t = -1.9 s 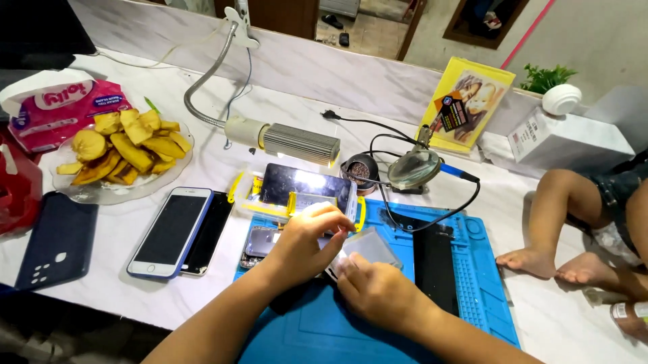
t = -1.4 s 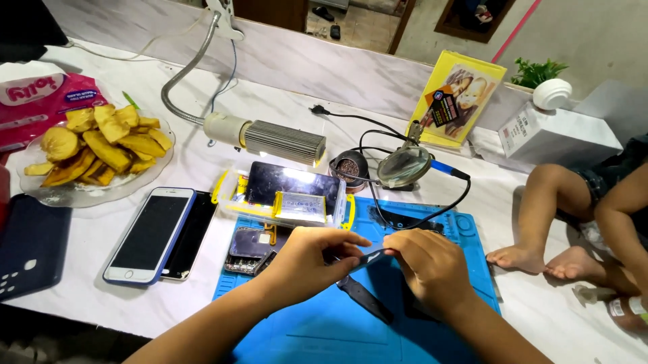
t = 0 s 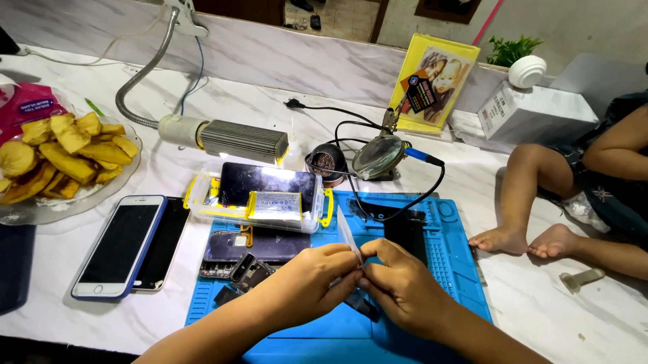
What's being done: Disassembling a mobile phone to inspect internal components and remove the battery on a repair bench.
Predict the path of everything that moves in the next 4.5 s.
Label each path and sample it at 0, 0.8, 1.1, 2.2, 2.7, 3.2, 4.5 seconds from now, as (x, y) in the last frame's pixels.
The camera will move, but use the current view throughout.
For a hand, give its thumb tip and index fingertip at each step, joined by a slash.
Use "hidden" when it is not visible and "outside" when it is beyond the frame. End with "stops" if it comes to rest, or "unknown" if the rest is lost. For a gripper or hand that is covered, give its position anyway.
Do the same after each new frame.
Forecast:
silver foil pouch: (349, 236) (354, 246) (375, 240) (168, 221) (170, 240) (142, 253) (142, 253)
yellow-edged battery with green sticker: hidden hidden hidden (386, 254) (351, 252) (345, 260) (344, 267)
opened phone body with exposed circuits: (228, 270) (228, 270) (228, 270) (228, 270) (228, 270) (228, 270) (255, 255)
purple phone back cover: (258, 246) (258, 246) (258, 246) (258, 246) (258, 246) (258, 246) (242, 322)
black motherboard cover plate: (248, 275) (248, 275) (248, 275) (248, 275) (248, 275) (259, 285) (230, 349)
left hand: (360, 274)/(347, 283) (352, 275)/(339, 285) (378, 281)/(382, 289) (149, 273)/(123, 199) (187, 260)/(167, 216) (270, 303)/(253, 244) (200, 284)/(200, 258)
right hand: (359, 277)/(362, 284) (370, 257)/(360, 244) (387, 269)/(390, 249) (392, 230)/(393, 237) (361, 254)/(358, 231) (353, 260)/(353, 239) (295, 291)/(288, 265)

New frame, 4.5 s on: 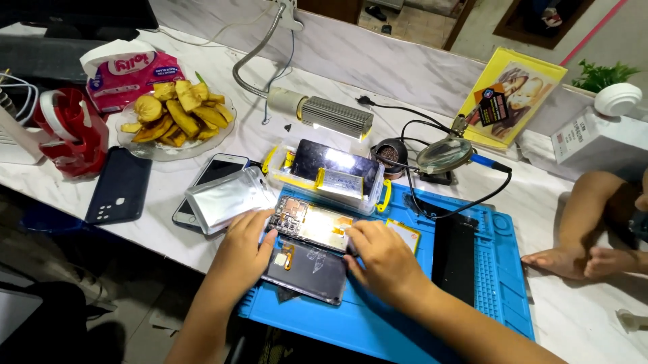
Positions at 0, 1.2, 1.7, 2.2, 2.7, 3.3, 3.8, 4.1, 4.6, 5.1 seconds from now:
opened phone body with exposed circuits: (313, 224) (327, 228) (349, 246) (351, 241) (351, 240) (358, 246) (382, 255) (390, 261) (388, 259) (367, 249)
black-handled pry knife: (398, 273) (398, 273) (398, 273) (398, 273) (400, 258) hidden hidden hidden hidden (406, 287)
left hand: (273, 232)/(275, 212) (295, 240)/(326, 208) (313, 241)/(353, 213) (315, 239)/(349, 208) (313, 236)/(350, 208) (322, 241)/(369, 217) (354, 245)/(401, 236) (358, 245)/(402, 238) (362, 245)/(402, 238) (335, 240)/(375, 220)
right hand: (349, 258)/(348, 232) (350, 290)/(377, 245) (475, 201)/(468, 196) (392, 281)/(404, 264) (402, 267)/(408, 271) (416, 278)/(403, 222) (390, 322)/(366, 261) (396, 314)/(375, 253) (393, 314)/(376, 259) (421, 237)/(419, 215)

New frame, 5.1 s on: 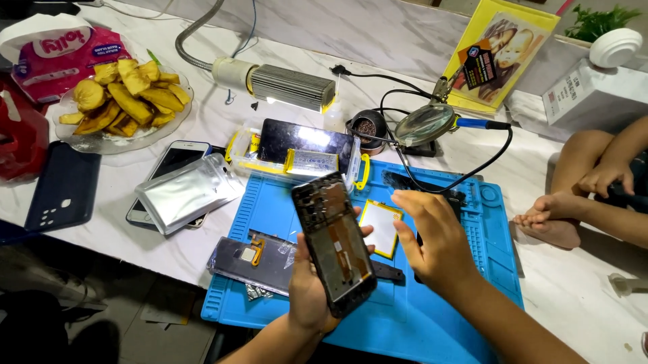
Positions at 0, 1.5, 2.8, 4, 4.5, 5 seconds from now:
yellow-edged battery with green sticker: (380, 229) (420, 207) (352, 248) (360, 263) (358, 265) (402, 247)
left hand: (300, 235)/(346, 207) (296, 230)/(338, 203) (292, 238)/(333, 202) (312, 248)/(338, 204) (307, 247)/(340, 205) (298, 240)/(339, 197)
right hand: (398, 222)/(394, 198) (426, 196)/(418, 176) (369, 274)/(376, 225) (347, 286)/(362, 234) (343, 289)/(364, 238) (432, 235)/(385, 217)

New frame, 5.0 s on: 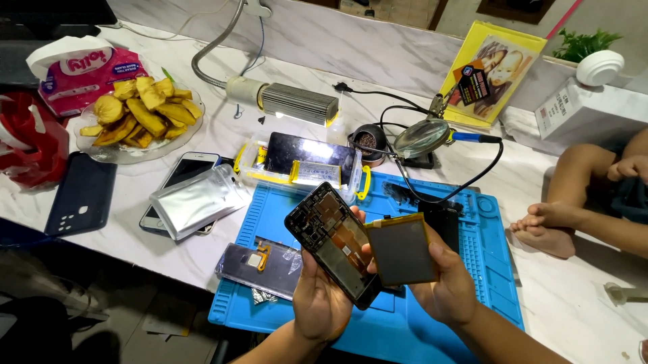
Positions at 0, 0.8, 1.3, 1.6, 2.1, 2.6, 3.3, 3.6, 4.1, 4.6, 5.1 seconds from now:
yellow-edged battery with green sticker: (402, 251) (407, 234) (401, 239) (372, 266) (369, 263) (379, 285) (385, 293) (378, 278) (374, 274) (374, 283) (342, 281)
opened phone body with exposed circuits: (336, 245) (342, 246) (340, 247) (355, 249) (358, 249) (371, 263) (380, 267) (375, 258) (377, 253) (369, 265) (333, 262)
left hand: (305, 246)/(343, 207) (307, 245)/(346, 210) (306, 248)/(338, 210) (341, 268)/(347, 224) (344, 262)/(353, 224) (370, 282)/(363, 238) (379, 282)/(378, 239) (381, 281)/(372, 235) (379, 281)/(377, 237) (370, 272)/(372, 241) (327, 266)/(319, 225)
right hand: (430, 242)/(387, 226) (429, 224)/(411, 216) (402, 252)/(416, 223) (367, 298)/(361, 300) (361, 321)/(363, 293) (385, 257)/(380, 241) (389, 262)/(399, 266) (388, 262)/(398, 240) (392, 263)/(404, 256) (385, 260)/(396, 246) (341, 174)/(323, 148)

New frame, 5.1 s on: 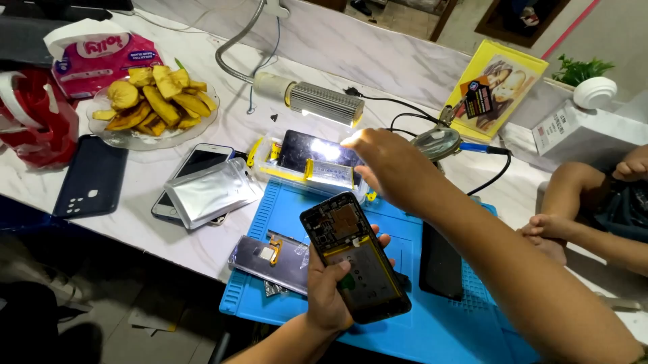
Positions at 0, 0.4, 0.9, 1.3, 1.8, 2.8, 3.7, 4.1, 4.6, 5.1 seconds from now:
yellow-edged battery with green sticker: (362, 275) (356, 266) (349, 260) (351, 262) (374, 272) (395, 290) (396, 294) (395, 289) stops
worn gray battery with yellow top: (329, 174) (329, 174) (333, 155) (381, 186) (429, 242) (428, 239) (437, 255) (433, 251) (436, 255) (430, 250)
opened phone body with exposed circuits: (354, 257) (345, 252) (341, 247) (340, 249) (360, 256) (387, 271) (388, 273) (387, 269) (391, 272) (386, 269)
left hand: (349, 261)/(341, 221) (341, 255)/(327, 215) (334, 249)/(320, 215) (338, 252)/(318, 215) (360, 261)/(345, 223) (391, 270)/(391, 247) (391, 273)/(391, 252) (389, 269)/(388, 249) (395, 268)/(397, 250) (387, 267)/(387, 245)
right hand: (361, 174)/(346, 148) (328, 184)/(325, 152) (357, 150)/(354, 157) (396, 183)/(389, 187) (415, 230)/(399, 238) (429, 237)/(425, 230) (456, 230)/(444, 227) (453, 230)/(448, 221) (452, 226)/(448, 225) (446, 230)/(447, 208)

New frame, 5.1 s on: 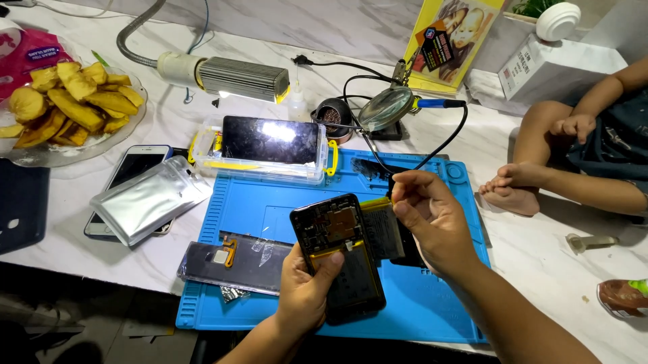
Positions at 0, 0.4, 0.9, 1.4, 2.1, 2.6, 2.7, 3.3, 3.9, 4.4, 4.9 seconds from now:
yellow-edged battery with green sticker: (347, 277) (343, 271) (342, 270) (344, 272) (347, 280) (349, 284) (349, 284) (348, 281) (340, 269) stops
worn gray battery with yellow top: (383, 230) (370, 217) (364, 213) (371, 220) (384, 236) (388, 245) (388, 246) (385, 241) (362, 210) stops
opened phone body with exposed circuits: (338, 258) (331, 253) (328, 252) (332, 254) (338, 262) (342, 265) (342, 265) (340, 263) (328, 248) (327, 249) (328, 253)
right hand: (395, 205)/(394, 181) (365, 233)/(368, 221) (353, 248)/(360, 237) (373, 230)/(390, 204) (404, 216)/(397, 208) (407, 213)/(398, 214) (407, 214)/(399, 215) (404, 210)/(391, 210) (345, 245)/(352, 236) (349, 237)/(353, 242) (344, 247)/(357, 238)

